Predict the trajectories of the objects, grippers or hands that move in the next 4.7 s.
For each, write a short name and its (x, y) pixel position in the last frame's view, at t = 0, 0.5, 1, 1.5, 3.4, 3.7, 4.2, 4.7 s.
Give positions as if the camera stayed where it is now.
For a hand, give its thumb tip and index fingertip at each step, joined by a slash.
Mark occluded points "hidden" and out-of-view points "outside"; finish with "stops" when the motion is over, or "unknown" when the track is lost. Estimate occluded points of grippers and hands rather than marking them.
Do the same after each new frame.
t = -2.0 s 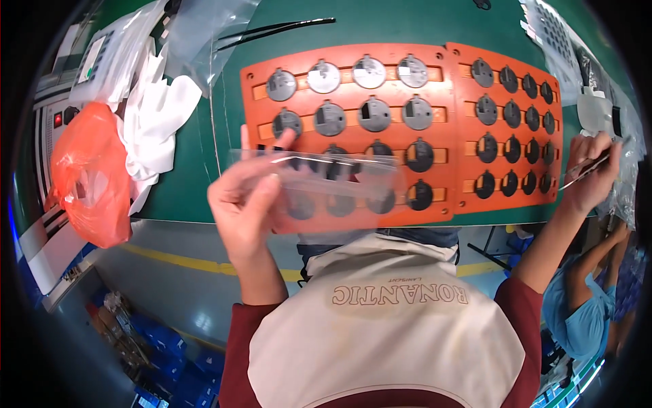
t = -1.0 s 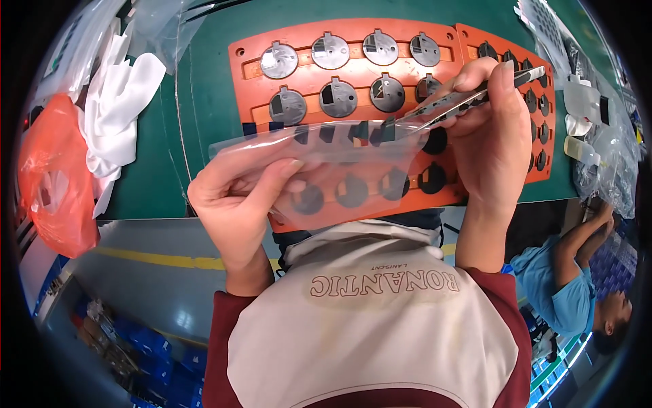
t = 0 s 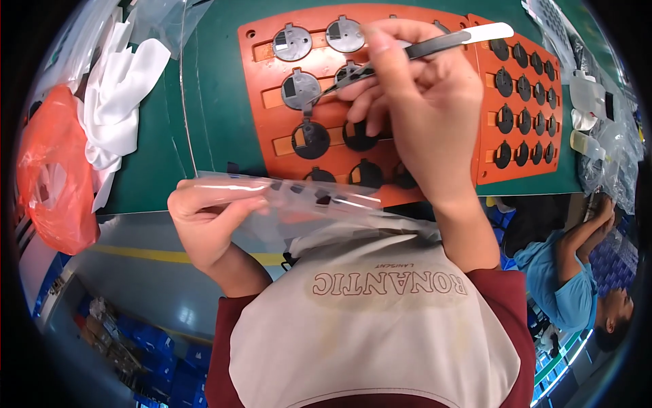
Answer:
clear plastic backing sheet: (290, 204) (289, 212) (290, 207) (291, 197) (295, 197) (292, 197) (299, 188) (299, 187)
black and silver tweezers: (413, 53) (372, 89) (372, 88) (371, 88) (436, 96) (430, 75) (441, 71) (448, 71)
small dark film piece: (308, 110) (298, 141) stops
small dark film piece: hidden hidden hidden hidden (370, 131) (360, 135) (350, 127) (347, 126)
left hand: (264, 201)/(262, 184) (268, 212)/(270, 199) (270, 208)/(274, 193) (271, 201)/(271, 184) (261, 197)/(256, 177) (260, 191)/(252, 187) (269, 186)/(260, 176) (264, 180)/(261, 170)
right hand: (384, 36)/(376, 35) (345, 82)/(333, 90) (345, 81)/(333, 84) (347, 79)/(341, 88) (464, 65)/(421, 86) (439, 52)/(413, 80) (429, 54)/(410, 76) (431, 57)/(415, 70)

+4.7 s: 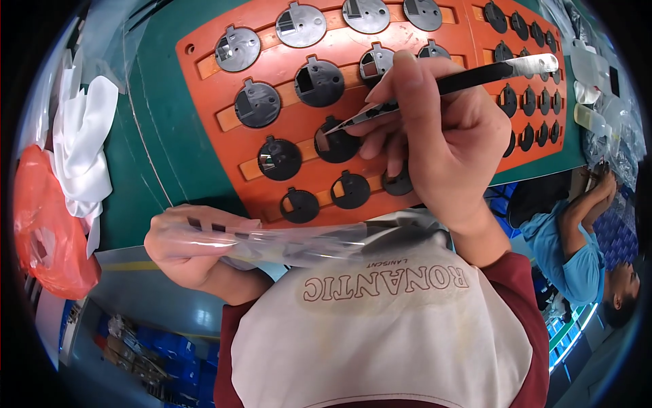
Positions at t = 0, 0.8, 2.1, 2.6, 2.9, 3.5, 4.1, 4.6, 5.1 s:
clear plastic backing sheet: (270, 245) (274, 237) (278, 230) (314, 269) (435, 311) (487, 280) (494, 255) (446, 255) (449, 232)
black and silver tweezers: (443, 87) (448, 91) (462, 105) (532, 244) (554, 264) (538, 345) (540, 318) (570, 245) (620, 246)
left hand: (231, 245)/(226, 236) (234, 242)/(227, 225) (235, 241)/(230, 223) (258, 305)/(246, 297) (385, 317)/(392, 316) (391, 329)/(389, 312) (423, 323)/(431, 258) (406, 285)/(425, 251) (415, 296)/(434, 263)
right hand: (417, 68)/(393, 85) (417, 76)/(396, 89) (459, 80)/(424, 109) (531, 248)/(503, 265) (556, 276)/(490, 256) (521, 327)/(532, 308) (523, 294)/(523, 276) (554, 217)/(555, 203) (622, 228)/(618, 164)

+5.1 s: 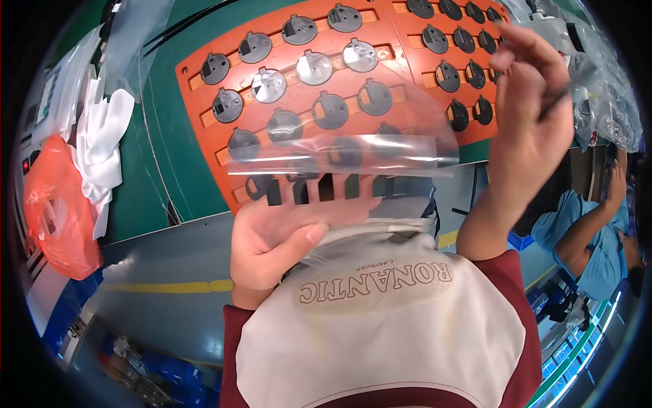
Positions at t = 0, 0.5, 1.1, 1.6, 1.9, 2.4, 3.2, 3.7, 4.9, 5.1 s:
clear plastic backing sheet: (341, 163) (295, 210) (264, 213) (277, 211) (276, 203) (282, 203) (282, 206) (289, 193) (295, 183) (297, 180)
black and silver tweezers: (550, 100) (405, 180) (364, 186) (432, 100) (464, 77) (314, 119) (292, 144) (331, 52) (344, 52) (346, 48)
small dark film piece: hidden hidden (250, 220) (246, 220) (246, 211) (255, 214) (245, 210) (277, 115) (285, 108) (287, 105)
small dark film piece: hidden hidden (262, 216) (259, 217) (259, 207) (268, 211) (278, 200) (282, 196) (282, 189) (283, 187)
left hand: (320, 229)/(337, 198) (274, 271)/(241, 225) (241, 236)/(240, 214) (255, 227)/(255, 219) (258, 219)/(255, 205) (261, 219)/(260, 204) (271, 213)/(271, 192) (275, 208)/(274, 190) (279, 197)/(277, 178) (279, 194)/(275, 177)
right hand: (511, 60)/(487, 27) (373, 218)/(349, 192) (371, 183)/(361, 165) (429, 82)/(374, 60) (497, 24)/(423, 41) (331, 74)/(311, 98) (302, 104)/(294, 141) (321, 37)/(319, 68) (331, 36)/(325, 65) (331, 38)/(327, 65)

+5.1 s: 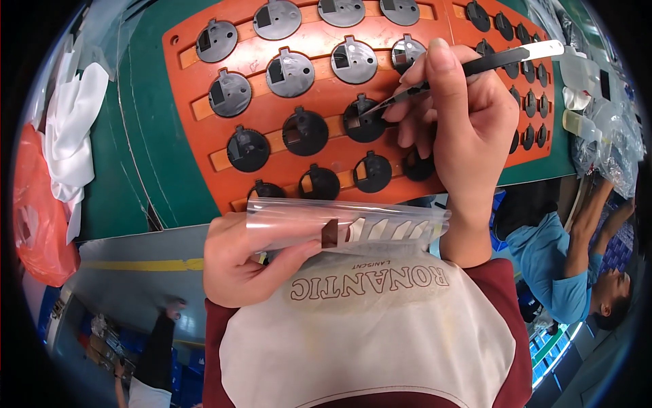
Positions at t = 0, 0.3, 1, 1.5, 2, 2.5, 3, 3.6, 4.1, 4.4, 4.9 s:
clear plastic backing sheet: (348, 226) (350, 223) (338, 232) (351, 231) (359, 207) (368, 204) (366, 204) (361, 201) (360, 199) (387, 232) (392, 222)
black and silver tweezers: (464, 71) (460, 72) (428, 168) (451, 164) (491, 201) (495, 202) (486, 205) (479, 205) (476, 195) (559, 135) (541, 130)
small dark film piece: (329, 234) (329, 232) (318, 234) (349, 248) (352, 217) (357, 213) (351, 214) (357, 220) (373, 230) (496, 119) (455, 116)
left hand: (319, 238)/(321, 221) (321, 239)/(330, 218) (311, 249)/(310, 231) (328, 241)/(330, 215) (334, 218)/(325, 162) (346, 216)/(332, 155) (342, 215)/(325, 155) (354, 220)/(317, 150) (349, 221)/(316, 148) (366, 251)/(367, 214) (359, 245)/(363, 209)
right hand: (451, 48)/(421, 77) (449, 53)/(422, 75) (483, 135)/(408, 162) (478, 143)/(422, 171) (484, 195)/(455, 187) (502, 192)/(455, 187) (471, 200)/(452, 192) (483, 200)/(451, 187) (510, 180)/(466, 185) (583, 149)/(548, 121) (546, 128)/(514, 114)

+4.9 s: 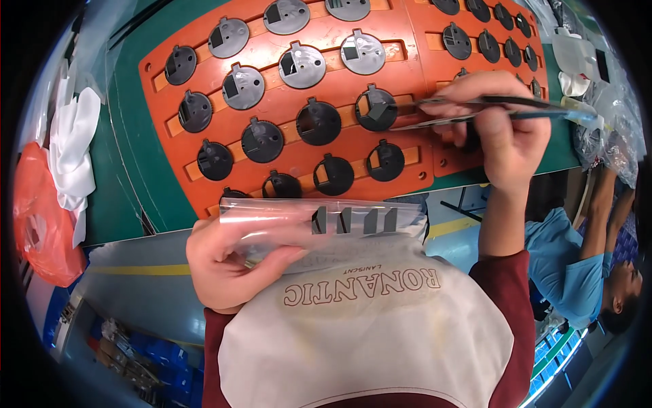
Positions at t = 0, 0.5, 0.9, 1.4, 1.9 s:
black and silver tweezers: (494, 110) (478, 74) (478, 75) (475, 80) (466, 79)
left hand: (294, 248)/(288, 214) (291, 244)/(289, 209) (292, 243)/(284, 206) stops
right hand: (497, 106)/(459, 97) (474, 53)/(443, 69) (475, 54)/(446, 70) (466, 59)/(442, 78) (452, 63)/(426, 81)

